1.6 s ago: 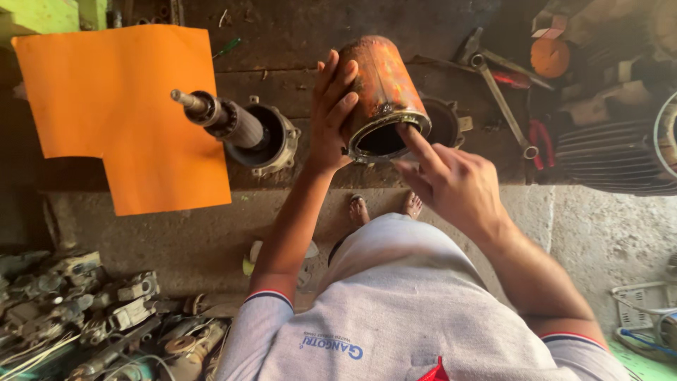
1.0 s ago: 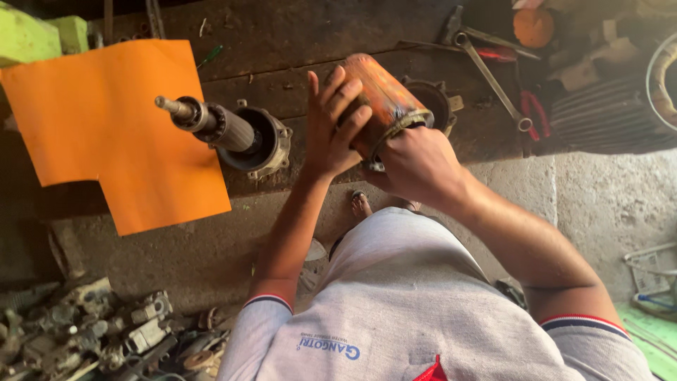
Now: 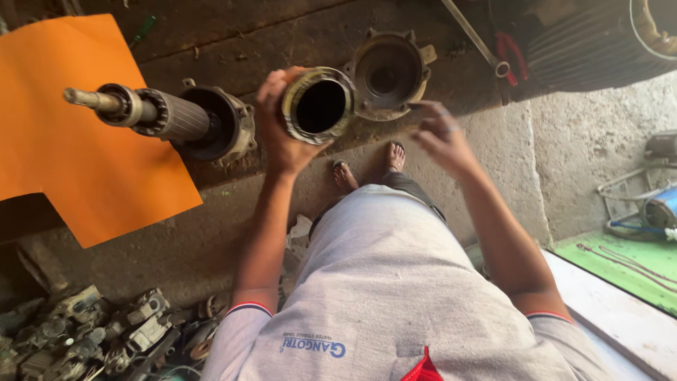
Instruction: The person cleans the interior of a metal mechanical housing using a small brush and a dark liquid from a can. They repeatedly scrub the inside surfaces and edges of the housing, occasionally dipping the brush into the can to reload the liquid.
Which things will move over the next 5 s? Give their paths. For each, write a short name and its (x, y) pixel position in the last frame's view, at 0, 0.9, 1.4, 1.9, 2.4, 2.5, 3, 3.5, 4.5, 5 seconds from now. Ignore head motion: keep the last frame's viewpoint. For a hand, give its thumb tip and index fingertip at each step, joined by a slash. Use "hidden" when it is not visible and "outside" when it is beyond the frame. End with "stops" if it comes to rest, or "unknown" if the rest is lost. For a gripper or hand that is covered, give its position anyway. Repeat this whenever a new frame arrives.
orange metal can: (315, 103) (343, 106) (363, 106) (370, 117) (389, 97) (391, 96) (394, 103) (398, 99) (336, 130) (336, 128)
left hand: (346, 124)/(283, 83) (365, 137)/(308, 89) (391, 134)/(324, 93) (398, 132)/(334, 114) (398, 117)/(385, 98) (413, 120)/(393, 101) (408, 112)/(372, 104) (403, 110)/(373, 91) (363, 139)/(301, 132) (363, 136)/(301, 130)
right hand: (413, 136)/(413, 101) (437, 116)/(431, 83) (419, 120)/(409, 91) (435, 103)/(421, 67) (447, 116)/(429, 90) (435, 123)/(419, 97) (436, 169)/(401, 133) (430, 162)/(416, 145) (433, 56)/(402, 48) (430, 61)/(408, 50)

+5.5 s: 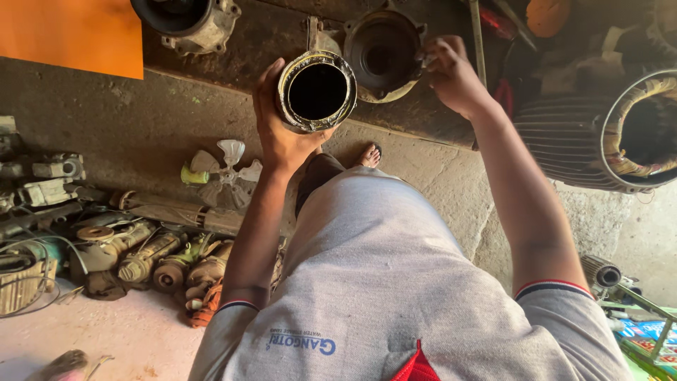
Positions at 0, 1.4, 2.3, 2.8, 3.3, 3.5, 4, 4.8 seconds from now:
orange metal can: (315, 90) (305, 76) (297, 68) (297, 72) (295, 71) (293, 70) (296, 73) (337, 89)
left hand: (337, 119)/(279, 69) (323, 110)/(273, 39) (312, 112)/(267, 30) (310, 117)/(267, 35) (314, 112)/(268, 29) (311, 111)/(264, 30) (312, 119)/(267, 32) (348, 117)/(324, 57)
right hand: (431, 73)/(420, 51) (359, 130)/(380, 88) (369, 135)/(396, 96) (381, 141)/(407, 101) (391, 132)/(405, 100) (388, 144)/(413, 104) (404, 133)/(420, 94) (406, 134)/(431, 96)

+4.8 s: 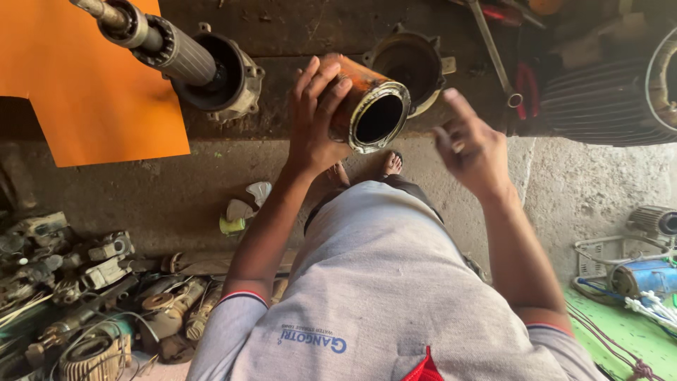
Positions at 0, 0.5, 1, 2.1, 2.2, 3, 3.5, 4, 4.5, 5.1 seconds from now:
orange metal can: (362, 106) (383, 94) (403, 104) (357, 116) (340, 124) (362, 119) (381, 107) (337, 119) stops
left hand: (375, 128)/(347, 81) (386, 111)/(385, 84) (410, 120)/(387, 85) (375, 141)/(323, 96) (360, 144)/(305, 107) (372, 157)/(352, 112) (394, 140)/(382, 94) (356, 144)/(308, 95) stops
right hand: (434, 130)/(452, 90) (396, 169)/(384, 135) (408, 171)/(400, 136) (428, 157)/(409, 133) (427, 126)/(415, 112) (366, 169)/(359, 154) (376, 161)/(373, 142) (441, 107)/(424, 74) (390, 140)/(373, 115) (415, 140)/(400, 113)

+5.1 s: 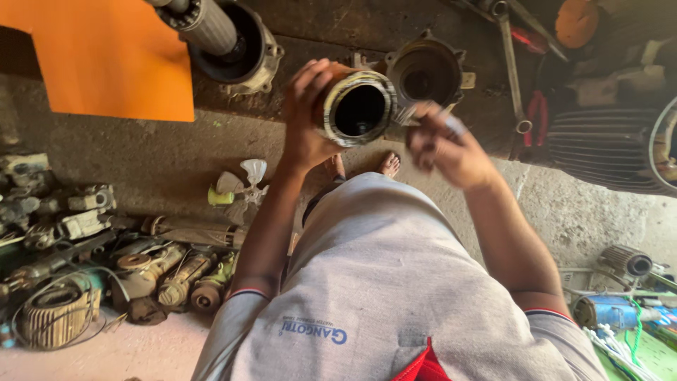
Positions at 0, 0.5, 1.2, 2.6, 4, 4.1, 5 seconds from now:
orange metal can: (352, 105) (327, 125) (332, 121) (335, 115) (308, 116) (309, 117) (323, 100)
left hand: (369, 134)/(325, 76) (346, 156)/(293, 100) (352, 155)/(302, 93) (352, 150)/(303, 86) (322, 153)/(284, 78) (319, 156)/(284, 78) (329, 133)/(315, 83)
right hand: (423, 144)/(413, 114) (405, 82)/(406, 45) (429, 70)/(428, 40) (422, 90)/(395, 79) (423, 98)/(435, 81) (436, 78)/(458, 44) (341, 159)/(334, 128)

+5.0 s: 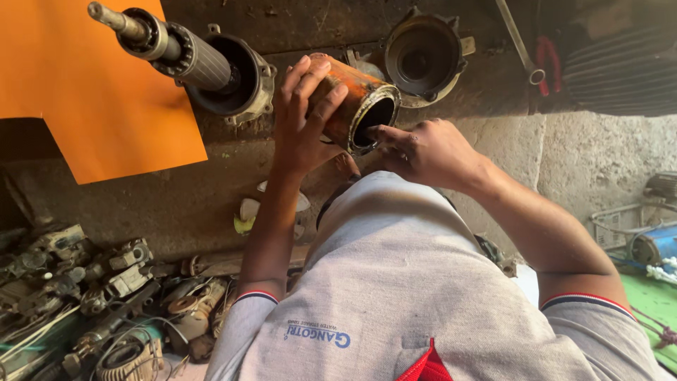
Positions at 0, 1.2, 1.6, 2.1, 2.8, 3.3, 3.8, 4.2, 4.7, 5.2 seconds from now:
orange metal can: (351, 104) (344, 122) (345, 124) (345, 122) (341, 126) (347, 131) stops
left hand: (362, 135)/(343, 90) (357, 147)/(322, 96) (361, 150)/(320, 97) (360, 153)/(322, 95) (363, 163)/(314, 101) (366, 165)/(317, 104) (365, 157)/(315, 100) (366, 158)/(320, 101) (369, 161)/(323, 102) (370, 166)/(318, 102)
right hand: (382, 158)/(367, 129) (435, 61)/(461, 5) (437, 58)/(459, 30) (431, 48)/(439, 7) (427, 51)/(404, 8) (424, 44)/(417, 1) (414, 60)/(422, 29) (411, 57)/(409, 28) (457, 31)/outside (442, 31)/outside

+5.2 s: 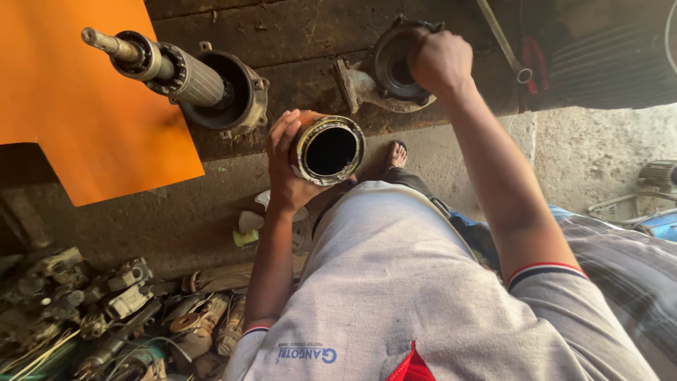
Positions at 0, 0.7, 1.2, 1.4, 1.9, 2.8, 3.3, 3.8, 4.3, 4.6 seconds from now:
orange metal can: (325, 147) (333, 145) (332, 138) (344, 150) (327, 163) (335, 130) (316, 137) (310, 148) (340, 132) (349, 117)
left hand: (352, 180)/(295, 123) (351, 183)/(306, 116) (351, 172)/(304, 113) (360, 181)/(318, 122) (352, 186)/(300, 140) (348, 162)/(324, 117) (334, 164)/(289, 113) (332, 170)/(280, 126) (355, 159)/(320, 103) (356, 153)/(329, 84)
right hand: (418, 45)/(412, 3) (427, 61)/(443, 31) (424, 90)/(430, 64) (396, 32)/(365, 19) (302, 90)/(288, 60) (358, 181)/(359, 152) (402, 145)/(404, 115) (411, 113)/(443, 67) (434, 112)/(451, 61) (432, 109)/(451, 61)

